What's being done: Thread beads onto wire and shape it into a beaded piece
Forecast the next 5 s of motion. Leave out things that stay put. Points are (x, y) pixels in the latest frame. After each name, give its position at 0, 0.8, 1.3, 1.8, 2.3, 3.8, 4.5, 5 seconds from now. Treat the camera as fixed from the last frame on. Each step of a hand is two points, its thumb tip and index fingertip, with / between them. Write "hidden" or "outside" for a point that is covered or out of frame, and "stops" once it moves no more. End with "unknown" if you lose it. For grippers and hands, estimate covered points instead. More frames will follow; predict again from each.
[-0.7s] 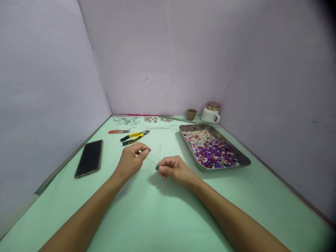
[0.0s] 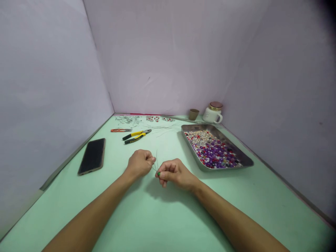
wire piece with green bead and small beads: (159, 174) (166, 164) (169, 161) (167, 152) (164, 156) (159, 164) (162, 183) (162, 167)
left hand: (154, 159)/(150, 165) (161, 167)/(165, 167) (164, 162)/(165, 168) (158, 151)/(157, 156) (156, 149)/(154, 155) (153, 159)/(156, 163) (160, 168)/(164, 172) (161, 167)/(165, 164)
right hand: (159, 175)/(159, 177) (167, 166)/(167, 165) (170, 161)/(170, 160) (168, 155)/(170, 153) (164, 159)/(166, 158) (160, 166)/(157, 169) (163, 185)/(161, 192) (161, 170)/(162, 178)

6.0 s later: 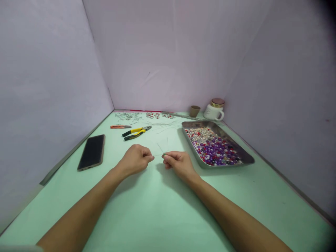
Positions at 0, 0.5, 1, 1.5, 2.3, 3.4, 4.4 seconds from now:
wire piece with green bead and small beads: (163, 155) (161, 165) (158, 148) (166, 156) (165, 162) stops
left hand: (153, 157)/(148, 164) (149, 159)/(147, 163) (155, 155)/(156, 155) (164, 164)/(165, 166) (161, 156)/(160, 155) (161, 162)/(159, 165) (164, 165)/(159, 170)
right hand: (163, 157)/(162, 161) (164, 167)/(165, 175) (168, 150)/(165, 147) (168, 149)/(168, 152) (165, 153)/(165, 157) (164, 164)/(165, 166) (165, 163)/(163, 165)

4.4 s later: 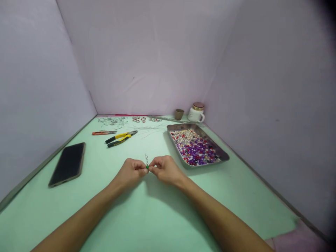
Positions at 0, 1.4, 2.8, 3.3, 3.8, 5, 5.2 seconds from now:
wire piece with green bead and small beads: (148, 167) (144, 157) (146, 159) stops
left hand: (149, 171)/(144, 177) (148, 160)/(143, 164) (148, 162)/(144, 167) (148, 163)/(144, 168) (150, 163)/(146, 167) stops
right hand: (150, 168)/(149, 171) (191, 143)/(185, 136) (208, 153)/(204, 152) unknown

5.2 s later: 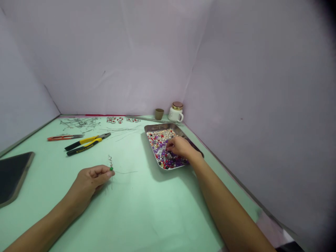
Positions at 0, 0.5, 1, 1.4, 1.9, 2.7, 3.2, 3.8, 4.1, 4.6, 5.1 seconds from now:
wire piece with green bead and small beads: (111, 169) (112, 169) (112, 169) (105, 166) (93, 163) (102, 169) (105, 170) (104, 171) (100, 213) (113, 184) (112, 183)
small pale bead: hidden hidden hidden (166, 138) (109, 184) (110, 184) (111, 183) (103, 189) (74, 232) hidden hidden
left hand: (116, 171)/(112, 178) (117, 171)/(112, 177) (116, 172)/(112, 178) (109, 169)/(103, 176) (97, 166)/(93, 175) (104, 172)/(105, 177) (104, 175)/(107, 178) (105, 178)/(102, 181) (92, 218)/(93, 220) (91, 160)/(101, 160) (110, 179)/(112, 184)
right hand: (169, 149)/(167, 149) (172, 150)/(167, 149) (170, 152)/(167, 151) (165, 140)/(165, 140) (109, 185)/(110, 181) (112, 183)/(110, 185) (113, 182)/(111, 183) (114, 187)/(107, 189) (110, 197)/(109, 206) (114, 186)/(113, 191) (114, 182)/(112, 185)

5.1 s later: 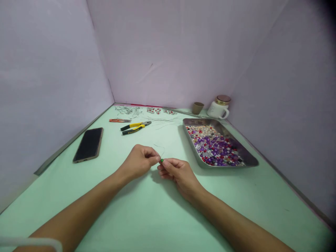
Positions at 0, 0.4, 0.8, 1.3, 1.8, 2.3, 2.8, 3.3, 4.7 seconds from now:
wire piece with green bead and small beads: (161, 161) (161, 163) (160, 163) (160, 165) (159, 172) (157, 176) (158, 173) (163, 163) (164, 176)
left hand: (160, 158)/(160, 162) (160, 161)/(156, 167) (157, 163)/(155, 168) (153, 162)/(152, 167) (155, 160)/(151, 163) (159, 155)/(162, 156) (158, 163)/(161, 163) (158, 160)/(154, 167) (163, 167)/(161, 169)
right hand: (164, 160)/(160, 163) (161, 165)/(160, 162) (162, 165)/(160, 164) (160, 167)/(161, 171) (160, 175)/(160, 178) (158, 178)/(160, 182) (158, 177)/(161, 181) (163, 162)/(165, 166) (162, 179)/(159, 177)

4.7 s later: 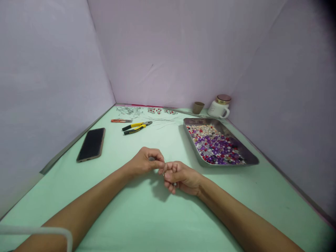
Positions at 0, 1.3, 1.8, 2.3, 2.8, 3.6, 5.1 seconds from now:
wire piece with green bead and small beads: (165, 174) (167, 157) (162, 164) (161, 164) (164, 153) (169, 163) (165, 161)
left hand: (165, 165)/(163, 167) (153, 155)/(152, 159) (160, 164)/(161, 166) (160, 166)/(161, 168) (160, 153)/(160, 160) (163, 167)/(164, 172) (163, 167)/(162, 169)
right hand: (164, 177)/(161, 175) (167, 158)/(168, 158) (162, 166)/(164, 166) (163, 164)/(164, 165) (171, 152)/(167, 154) (168, 159)/(173, 167) (167, 165)/(167, 166)

